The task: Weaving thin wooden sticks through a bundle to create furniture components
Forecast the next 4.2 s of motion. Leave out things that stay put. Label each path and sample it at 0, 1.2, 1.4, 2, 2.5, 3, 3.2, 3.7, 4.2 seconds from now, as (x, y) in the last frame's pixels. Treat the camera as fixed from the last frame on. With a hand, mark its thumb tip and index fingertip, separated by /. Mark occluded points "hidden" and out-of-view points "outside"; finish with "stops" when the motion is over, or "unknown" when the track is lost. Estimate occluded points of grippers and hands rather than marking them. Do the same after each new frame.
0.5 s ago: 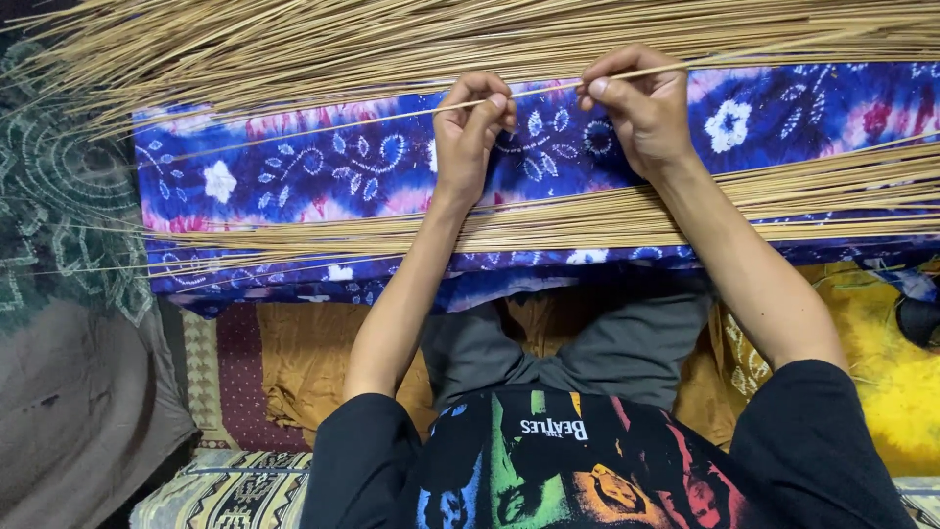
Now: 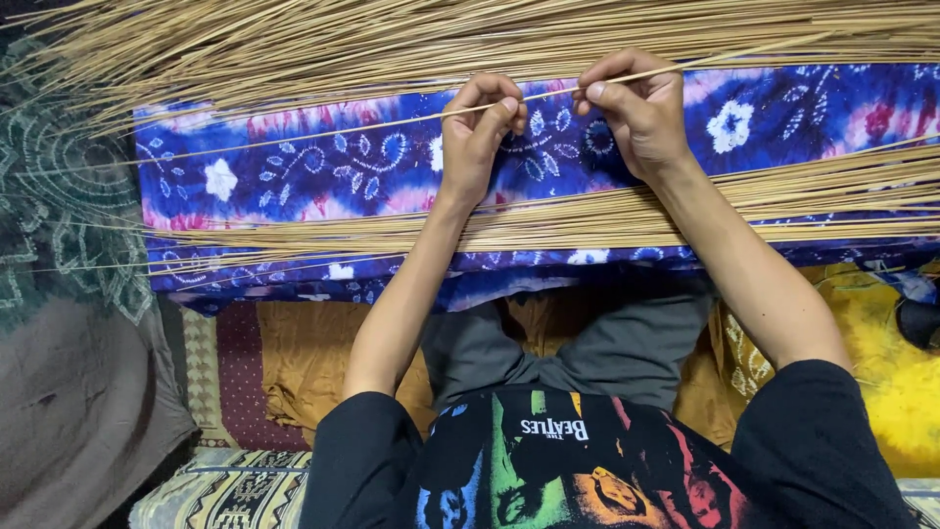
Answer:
thin wooden stick: (423, 118) (354, 123) (335, 124) (307, 151) stops
left hand: (515, 104)/(516, 94) (501, 102)/(504, 90) (493, 96)/(496, 85) (500, 95)/(501, 81) stops
right hand: (590, 92)/(591, 81) (591, 88)/(594, 73) (603, 77)/(605, 64) (609, 66)/(595, 63) (621, 59)/(601, 69) (605, 81)/(592, 99) (616, 68)/(591, 91) (620, 66)/(607, 82) (604, 69)/(587, 88)

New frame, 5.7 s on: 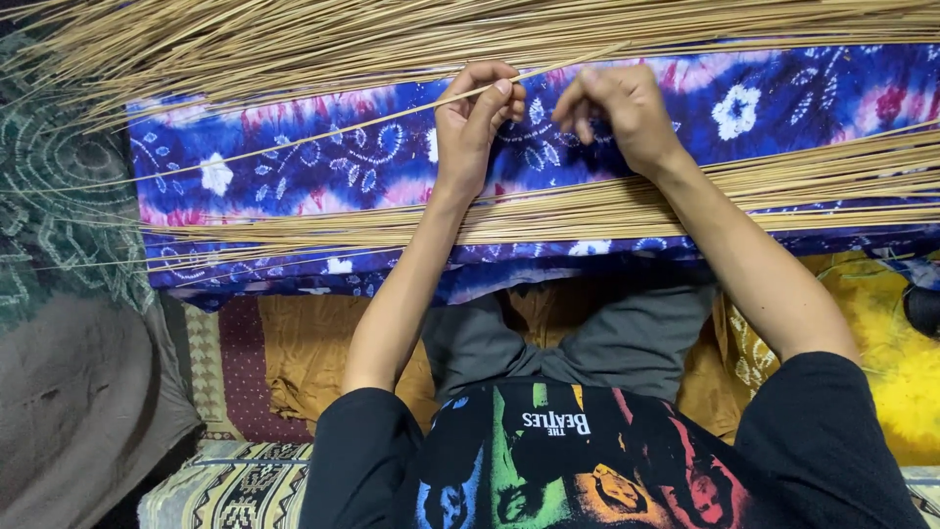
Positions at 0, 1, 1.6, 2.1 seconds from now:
thin wooden stick: (305, 140) (307, 141) (305, 110) (302, 96)
left hand: (507, 88)/(512, 72) (505, 87)/(512, 71) (490, 82)/(500, 67) (473, 76)/(488, 63)
right hand: (578, 78)/(560, 118) (610, 50)/(581, 70) (586, 75)/(568, 91) (571, 93)/(560, 102)

